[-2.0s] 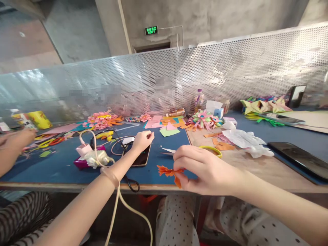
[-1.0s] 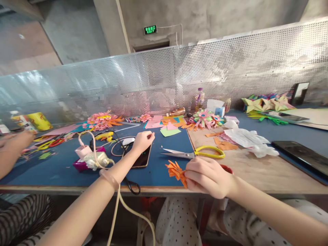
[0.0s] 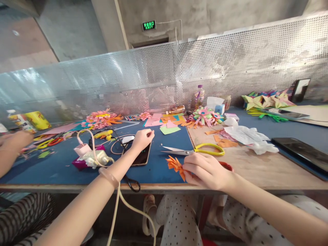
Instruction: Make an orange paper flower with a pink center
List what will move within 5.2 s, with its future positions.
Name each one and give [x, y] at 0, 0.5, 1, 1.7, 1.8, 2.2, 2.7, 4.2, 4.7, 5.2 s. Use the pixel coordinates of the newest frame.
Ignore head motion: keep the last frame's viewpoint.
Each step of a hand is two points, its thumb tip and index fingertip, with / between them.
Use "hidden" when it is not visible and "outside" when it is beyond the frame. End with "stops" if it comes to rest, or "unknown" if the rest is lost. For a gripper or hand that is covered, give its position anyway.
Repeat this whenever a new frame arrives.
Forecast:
orange paper flower: [177, 167] [177, 165] [181, 156] [182, 156] [182, 156] [182, 156] [181, 155] hidden hidden [153, 131]
yellow hot glue gun: [105, 135] [105, 135] [105, 135] [105, 135] [105, 135] [105, 135] [105, 135] [104, 130] [105, 122] [150, 88]
left hand: [156, 132]/[153, 136] [156, 132]/[152, 136] [155, 133]/[153, 140] [156, 134]/[154, 140] [156, 134]/[154, 140] [156, 133]/[154, 141] [162, 134]/[163, 139] unknown
right hand: [187, 169]/[184, 170] [187, 166]/[184, 169] [188, 155]/[188, 156] [188, 154]/[189, 153] [188, 154]/[189, 153] [187, 154]/[189, 153] [185, 150]/[187, 151] [108, 131]/[113, 132] [106, 127]/[109, 127] [157, 92]/[155, 96]

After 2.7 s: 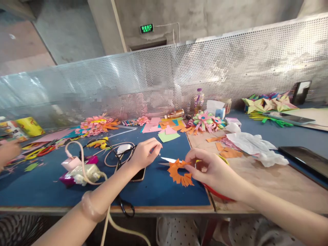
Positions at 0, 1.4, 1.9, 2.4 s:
orange paper flower: [181, 173] hidden hidden [149, 145]
yellow hot glue gun: [99, 143] [97, 139] [99, 130] [146, 96]
right hand: [186, 167]/[188, 169] [102, 140]/[108, 141] [100, 135]/[103, 135] [154, 99]/[152, 103]

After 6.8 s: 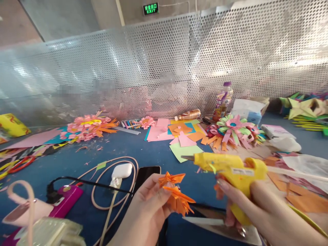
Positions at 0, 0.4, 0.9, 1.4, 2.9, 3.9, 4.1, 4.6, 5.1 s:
orange paper flower: [175, 194] [155, 172] [141, 166] [139, 165] [162, 179] [164, 182] [163, 182] [163, 184] [163, 187]
yellow hot glue gun: [232, 175] [154, 136] [95, 148] [92, 152] stops
left hand: [173, 185]/[168, 183] [154, 170]/[151, 165] [141, 162]/[139, 159] [138, 159]/[135, 158] [159, 169]/[160, 172] [162, 172]/[164, 173] [163, 172]/[166, 173] [165, 177]/[163, 173] [166, 179]/[167, 179]
right hand: [212, 173]/[224, 196] [152, 144]/[152, 146] [92, 145]/[95, 148] [124, 137]/[126, 138] [173, 173]/[173, 176] [173, 175]/[173, 177] [173, 176]/[172, 178] [175, 178]/[174, 181] [178, 180]/[174, 185]

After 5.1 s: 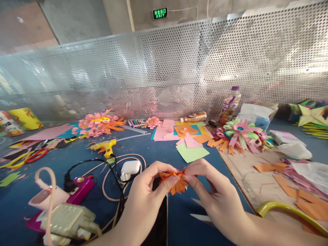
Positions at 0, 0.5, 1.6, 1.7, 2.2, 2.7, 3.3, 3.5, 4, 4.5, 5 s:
orange paper flower: [175, 181] [174, 181] [188, 196] [189, 197] [191, 200] [192, 201] [191, 199] [185, 191] [183, 191] [178, 190] [176, 188]
left hand: [178, 174]/[178, 175] [177, 173]/[177, 172] [181, 195]/[188, 196] [183, 197]/[192, 200] [187, 199]/[194, 201] [189, 199]/[194, 202] [185, 200]/[193, 202] [180, 190]/[181, 188] [182, 183]/[178, 180] [179, 178]/[174, 177] [178, 178]/[174, 177]
right hand: [189, 176]/[186, 180] [185, 177]/[180, 176] [195, 198]/[193, 195] [196, 199]/[194, 196] [193, 204]/[196, 200] [196, 204]/[199, 203] [199, 199]/[198, 201] [197, 193]/[195, 188] [192, 189]/[192, 185] [191, 181]/[191, 185] [186, 183]/[186, 186]

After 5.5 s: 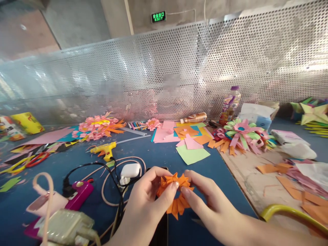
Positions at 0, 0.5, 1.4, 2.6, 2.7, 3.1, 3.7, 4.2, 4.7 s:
orange paper flower: [175, 194] [179, 199] [286, 234] [246, 194] [243, 192] [248, 197] [252, 201] stops
left hand: [178, 183]/[174, 180] [181, 185]/[178, 183] [304, 233]/[283, 228] [254, 189]/[245, 188] [252, 188]/[242, 185] [258, 195]/[249, 188] [262, 198]/[251, 194] [263, 198]/[251, 191] [262, 200]/[250, 194]
right hand: [185, 189]/[189, 201] [188, 186]/[200, 204] outside [278, 187]/[268, 187] [282, 190]/[270, 187] [297, 204]/[290, 206] [301, 205]/[284, 206] [314, 215]/[312, 219] [318, 222]/outside

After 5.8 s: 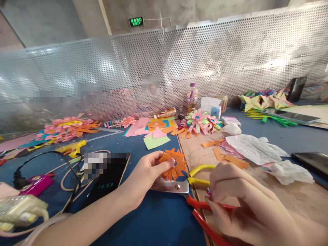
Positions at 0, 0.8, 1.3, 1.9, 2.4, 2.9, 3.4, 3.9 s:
orange paper flower: [173, 164] [173, 164] [173, 164] [173, 164] [173, 164] [173, 163] [187, 194] [194, 202]
left hand: [176, 159]/[175, 161] [175, 160]/[175, 161] [175, 160]/[176, 160] [175, 160]/[176, 161] [176, 160]/[177, 161] [176, 159]/[177, 159] [189, 186]/[196, 181] [193, 204]/[202, 193]
right hand: [215, 197]/[215, 204] [215, 204]/[226, 225] [215, 207]/[215, 222] [216, 209]/[210, 210] [214, 209]/[218, 219] [216, 198]/[202, 195] [211, 190]/[195, 178] [206, 181]/[197, 162]

